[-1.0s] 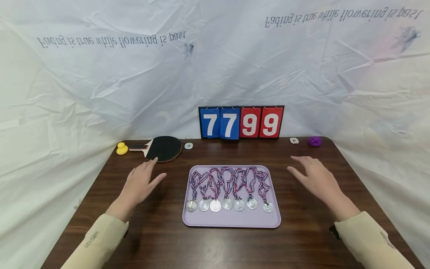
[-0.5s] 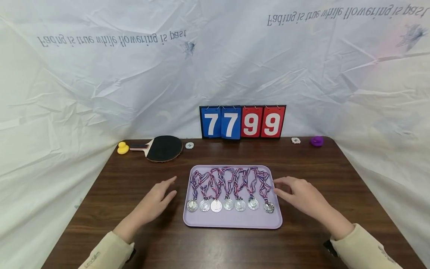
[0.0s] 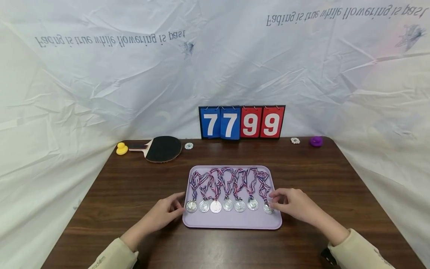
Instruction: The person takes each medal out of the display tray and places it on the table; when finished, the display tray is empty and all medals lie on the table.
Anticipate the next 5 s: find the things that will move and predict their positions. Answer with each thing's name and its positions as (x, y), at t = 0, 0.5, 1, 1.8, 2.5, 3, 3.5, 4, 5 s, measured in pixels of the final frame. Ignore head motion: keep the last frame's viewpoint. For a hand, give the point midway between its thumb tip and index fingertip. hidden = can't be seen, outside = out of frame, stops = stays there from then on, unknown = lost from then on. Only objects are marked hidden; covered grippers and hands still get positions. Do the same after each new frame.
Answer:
silver medal with striped ribbon: (268, 208) (268, 208) (268, 209) (269, 207) (272, 206) (276, 192) (285, 176) (285, 175) (286, 191)
right hand: (273, 204) (271, 207) (271, 210) (273, 209) (274, 203) (280, 188) (290, 172) (291, 170) (292, 191)

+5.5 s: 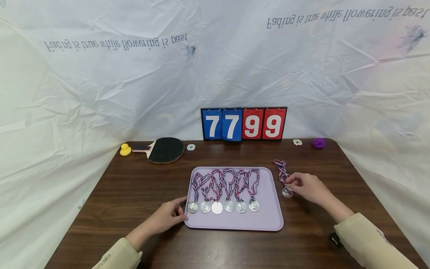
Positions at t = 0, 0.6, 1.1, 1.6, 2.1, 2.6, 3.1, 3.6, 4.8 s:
silver medal with striped ribbon: (255, 206) (255, 206) (255, 206) (254, 207) (254, 207) (253, 206) (256, 207) (262, 192) (301, 163)
right hand: (289, 186) (267, 204) (259, 210) (258, 208) (257, 208) (258, 208) (259, 206) (266, 193) (307, 162)

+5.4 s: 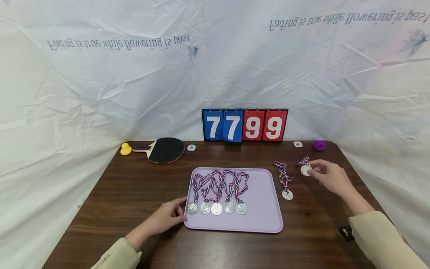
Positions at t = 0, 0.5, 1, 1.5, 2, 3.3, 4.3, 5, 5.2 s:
silver medal with striped ribbon: (306, 170) (305, 191) (306, 194) stops
right hand: (312, 168) (310, 190) (311, 195) (312, 191) (301, 184) (247, 212) (245, 212) (246, 210) (247, 207)

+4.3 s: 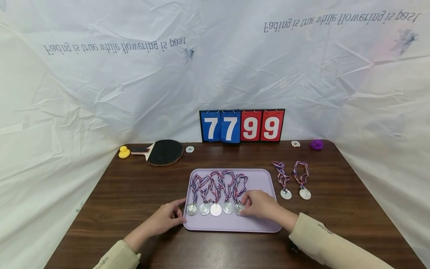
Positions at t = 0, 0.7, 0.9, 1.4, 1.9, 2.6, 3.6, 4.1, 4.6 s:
silver medal with striped ribbon: (239, 209) (242, 209) (243, 207) (253, 194) (279, 180) (313, 169) (325, 189) (325, 195) (326, 195)
right hand: (244, 212) (245, 210) (246, 207) (256, 193) (285, 180) (320, 169) (331, 188) (331, 197) (333, 198)

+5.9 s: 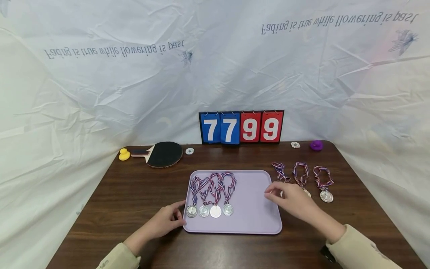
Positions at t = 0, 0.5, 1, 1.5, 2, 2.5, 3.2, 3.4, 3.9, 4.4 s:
silver medal with striped ribbon: (228, 210) (228, 210) (228, 210) (227, 210) (228, 210) (231, 209) (235, 199) (237, 195) (254, 184) (284, 178)
right hand: (269, 197) (242, 207) (234, 209) (232, 212) (232, 212) (233, 211) (235, 197) (238, 192) (256, 181) (289, 175)

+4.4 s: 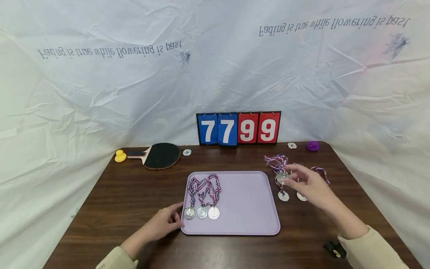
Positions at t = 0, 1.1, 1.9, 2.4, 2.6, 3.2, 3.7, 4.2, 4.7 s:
silver medal with striped ribbon: (282, 179) (342, 177) (348, 190) (347, 198) (348, 200) stops
right hand: (287, 175) (349, 174) (351, 189) (353, 200) (354, 202) (357, 197) (325, 189) (291, 193) (273, 192)

